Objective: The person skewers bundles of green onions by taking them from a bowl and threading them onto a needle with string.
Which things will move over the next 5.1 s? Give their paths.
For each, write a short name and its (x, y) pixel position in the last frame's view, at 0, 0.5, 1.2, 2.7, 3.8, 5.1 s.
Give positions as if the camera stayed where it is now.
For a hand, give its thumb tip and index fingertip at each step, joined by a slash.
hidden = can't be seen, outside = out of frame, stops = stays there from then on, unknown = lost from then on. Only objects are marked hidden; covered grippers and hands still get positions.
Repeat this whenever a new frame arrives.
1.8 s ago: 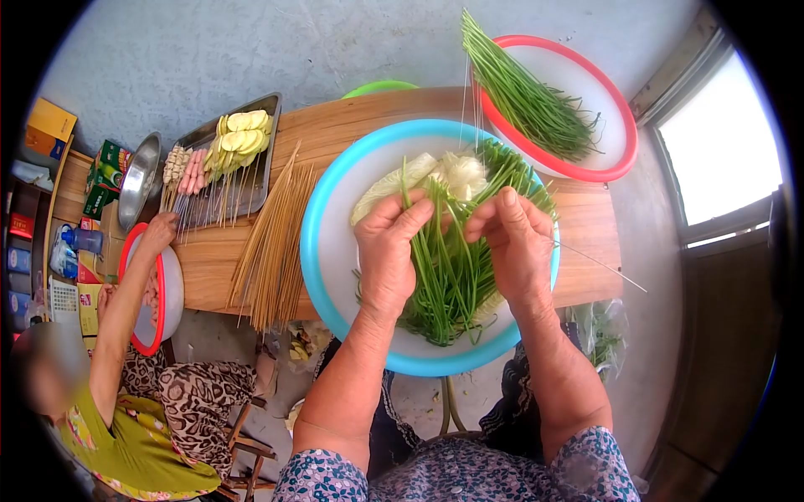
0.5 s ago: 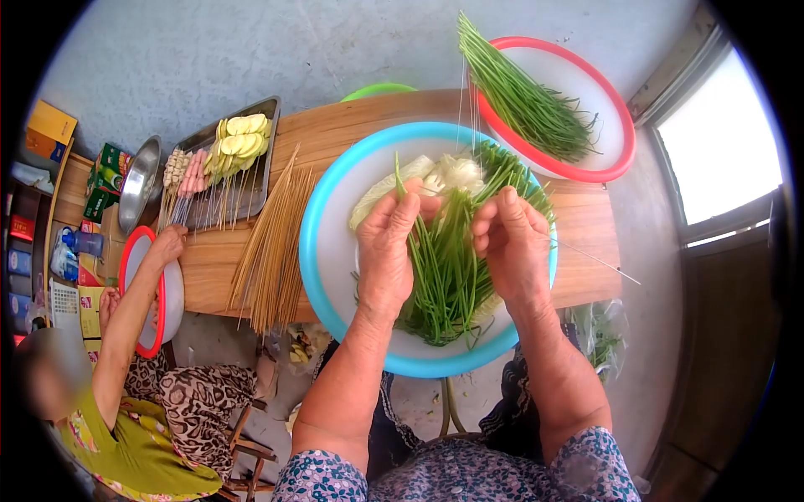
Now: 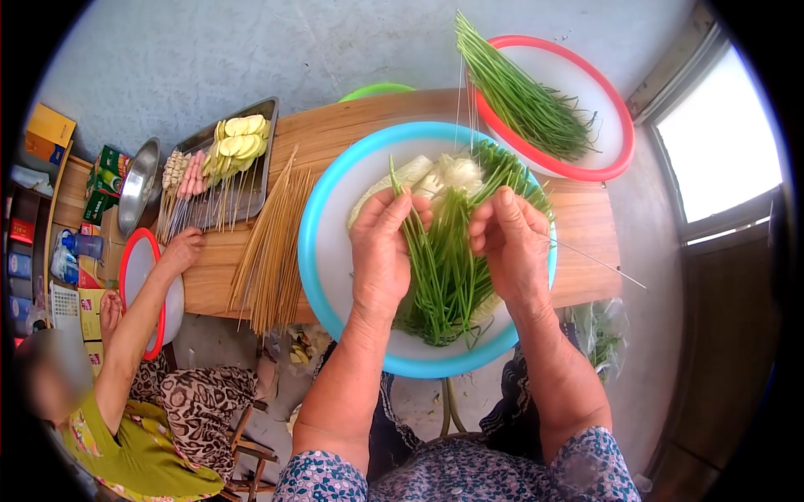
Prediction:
left hand: (402, 197)/(407, 192) (418, 204)/(413, 192) (419, 207)/(415, 199) (411, 203)/(420, 207) (404, 202)/(410, 190) (410, 205)/(415, 193)

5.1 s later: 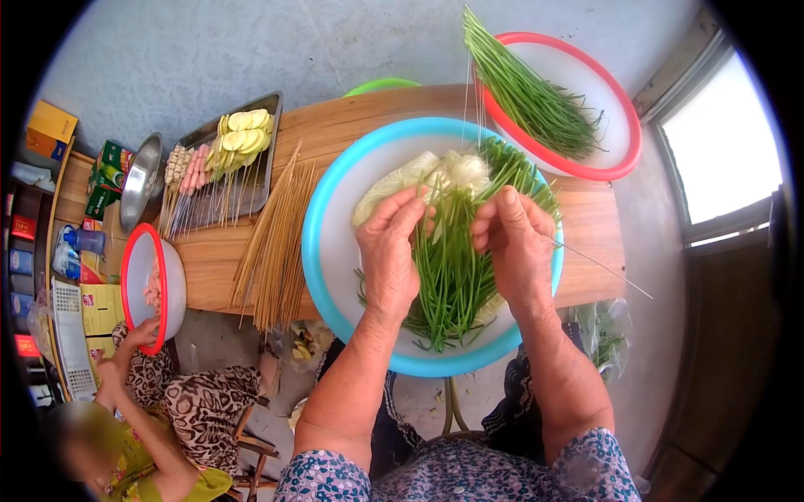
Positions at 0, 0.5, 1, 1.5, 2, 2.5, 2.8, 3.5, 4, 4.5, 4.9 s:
thin metal skewer: hidden (561, 245) (562, 242) (564, 238) (620, 347) hidden hidden hidden outside outside outside
bunch of green onions: (448, 267) (449, 269) (449, 270) (448, 266) (467, 379) outside outside outside outside outside outside
left hand: (418, 201)/(422, 189) (419, 203)/(424, 190) (420, 204)/(424, 190) (433, 207)/(433, 188) (453, 335)/(458, 298) unknown

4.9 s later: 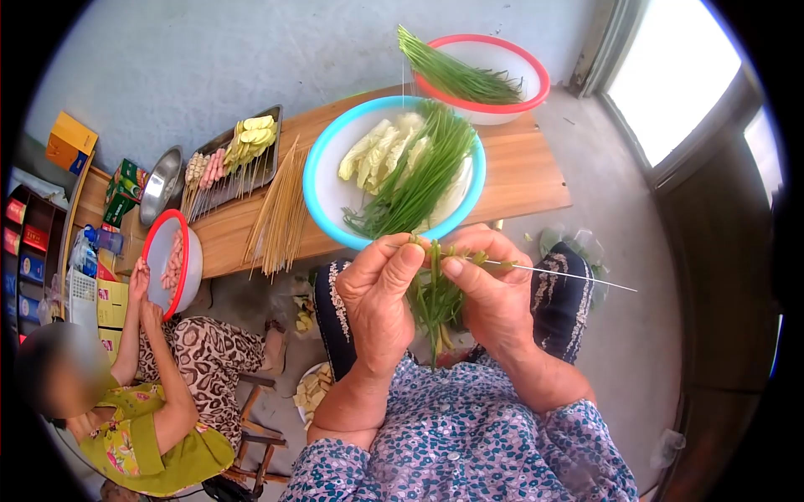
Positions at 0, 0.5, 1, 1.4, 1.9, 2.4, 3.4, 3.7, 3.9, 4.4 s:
thin metal skewer: (525, 267) (527, 263) (526, 259) (491, 236) (512, 243) (508, 244) (493, 253) (524, 239) (551, 201) (591, 59)
bunch of green onions: (436, 292) (438, 286) (440, 283) (426, 262) (437, 274) (434, 275) (435, 259) (461, 245) (487, 206) (547, 75)
left hand: (411, 247)/(423, 240) (432, 257)/(420, 226) (428, 251)/(423, 228) (405, 229)/(409, 217) (416, 235)/(421, 224) (409, 235)/(416, 224) (423, 209)/(430, 203) (442, 215)/(446, 200) (447, 227)/(450, 216) (387, 170)/(393, 170)
right hand: (448, 266)/(450, 248) (450, 260)/(451, 242) (452, 252)/(451, 238) (476, 255)/(477, 219) (465, 249)/(460, 235) (470, 250)/(466, 229) (557, 309)/(547, 305) (586, 312)/(571, 312) (608, 284)/(588, 293) (638, 116)/(618, 122)

